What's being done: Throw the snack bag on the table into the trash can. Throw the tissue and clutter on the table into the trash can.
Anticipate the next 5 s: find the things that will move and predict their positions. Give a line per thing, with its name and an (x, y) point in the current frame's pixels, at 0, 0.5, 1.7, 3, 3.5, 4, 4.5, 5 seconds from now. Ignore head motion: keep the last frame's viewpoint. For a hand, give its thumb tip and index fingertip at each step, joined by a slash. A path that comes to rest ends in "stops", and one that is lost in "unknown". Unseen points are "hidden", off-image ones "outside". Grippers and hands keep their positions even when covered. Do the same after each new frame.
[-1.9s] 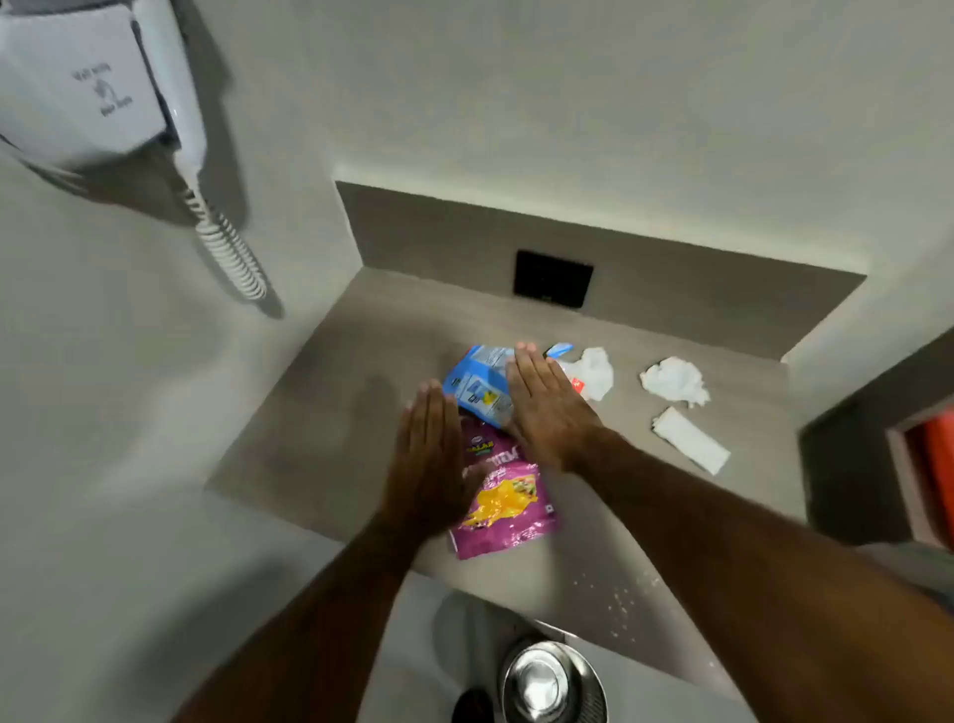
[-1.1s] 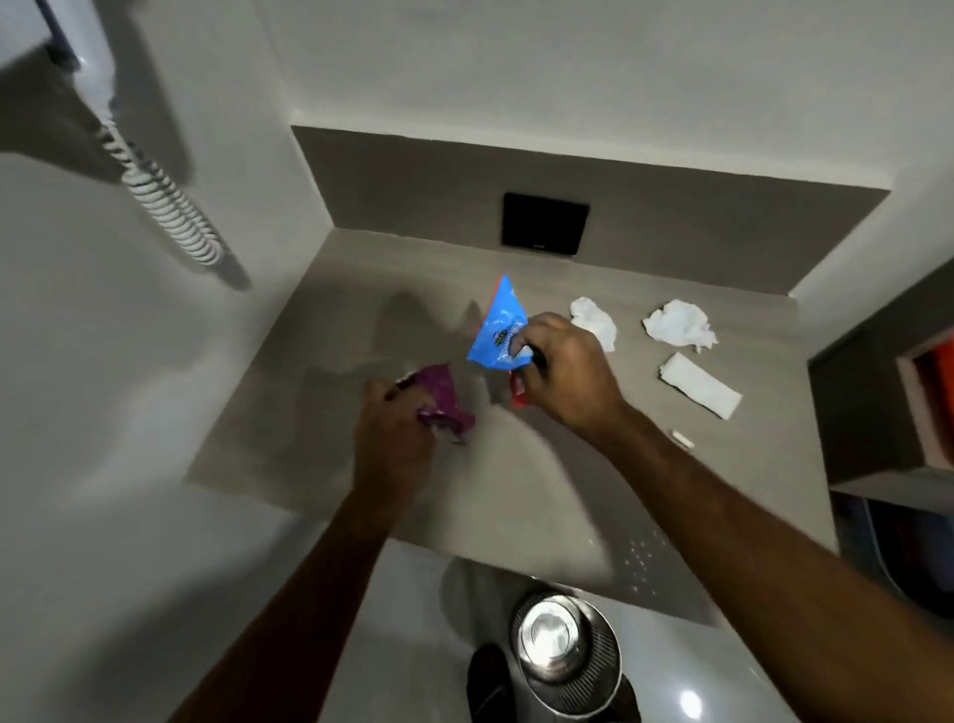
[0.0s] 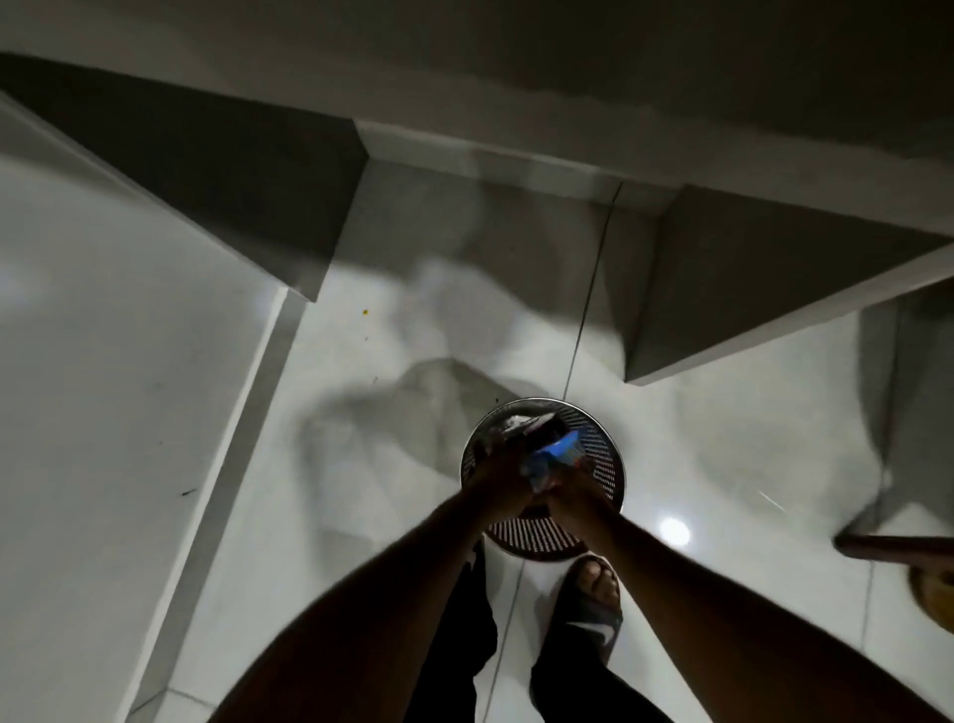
purple snack bag: (510, 444) hidden hidden (566, 425) stops
blue snack bag: (552, 458) (533, 444) stops
crumpled white tissue: outside outside outside (512, 438) (502, 445) stops
crumpled white tissue: outside outside outside (538, 438) hidden hidden hidden hidden
folded white tissue: outside outside outside (609, 500) (663, 490) (663, 490) (663, 490) hidden
left hand: (536, 478)/(523, 436) (557, 715)/(589, 570) outside (567, 487)/(570, 486) unknown
right hand: (548, 479)/(539, 471) outside/(702, 715) unknown

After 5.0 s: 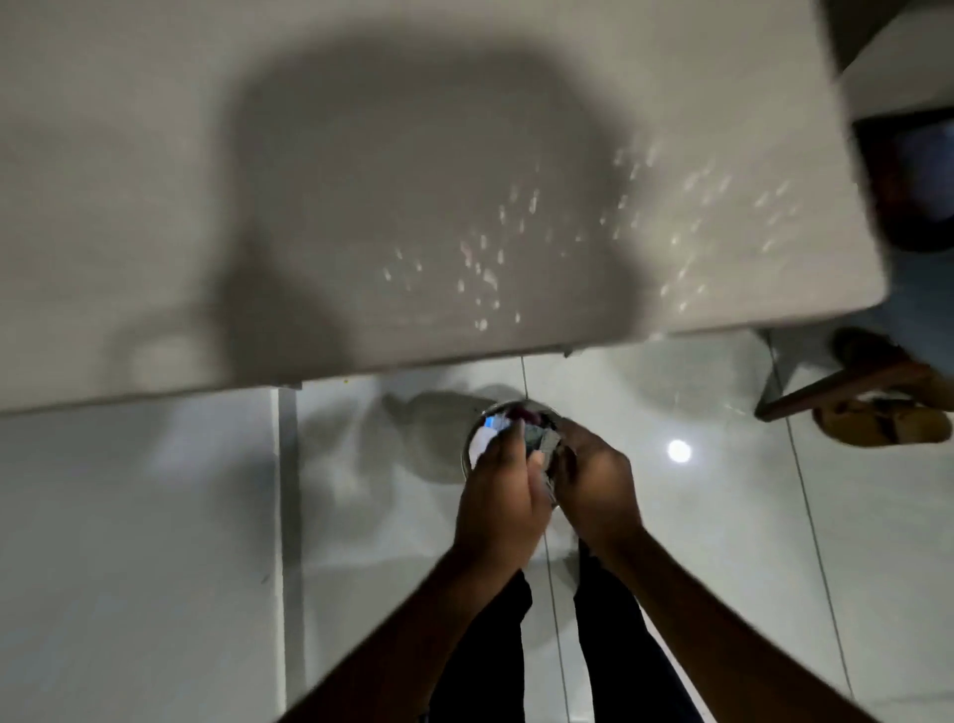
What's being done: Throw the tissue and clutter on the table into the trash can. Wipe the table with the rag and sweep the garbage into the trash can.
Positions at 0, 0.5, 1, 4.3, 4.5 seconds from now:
pink-red rag: outside outside outside outside (564, 69)
metal mesh trash can: (514, 444) (514, 444) hidden hidden (475, 499)
left hand: (532, 454)/(516, 416) outside outside unknown
right hand: (558, 452)/(543, 413) outside outside outside (491, 148)/(459, 115)

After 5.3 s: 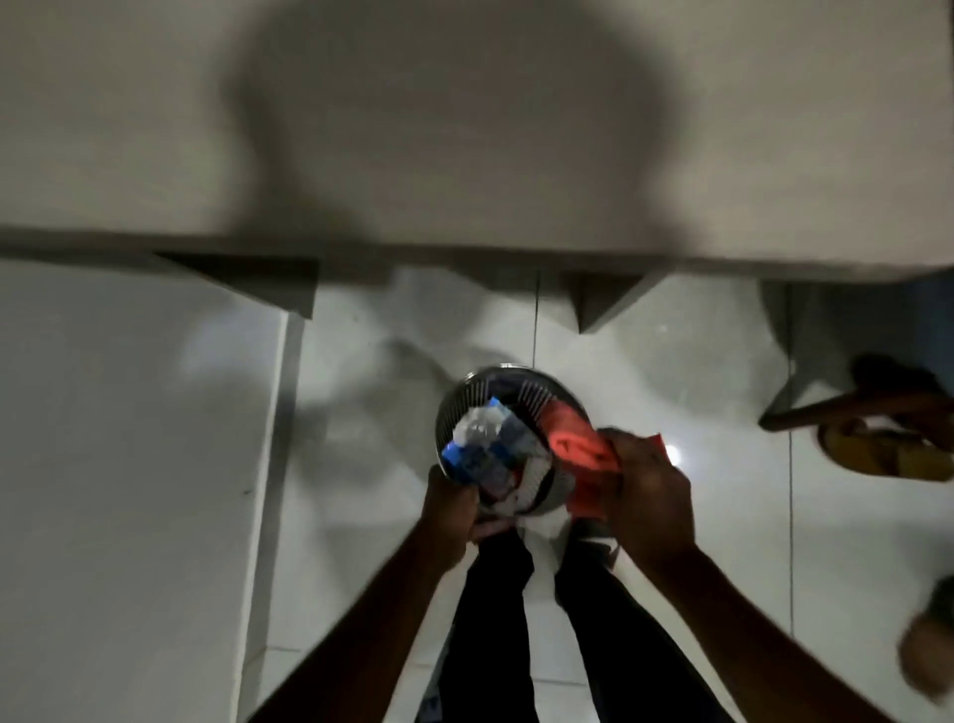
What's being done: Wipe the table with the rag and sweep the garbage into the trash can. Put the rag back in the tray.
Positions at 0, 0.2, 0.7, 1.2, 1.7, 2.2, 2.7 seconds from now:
pink-red rag: (587, 455) (595, 435) (584, 428) hidden hidden outside outside
metal mesh trash can: (511, 441) (529, 424) (557, 409) (557, 409) (557, 409) hidden hidden
left hand: (492, 447)/(496, 455) (505, 450)/(511, 441) (539, 392)/(532, 423) unknown
right hand: (590, 470)/(587, 443) (593, 445)/(587, 427) (607, 436)/(600, 401) unknown

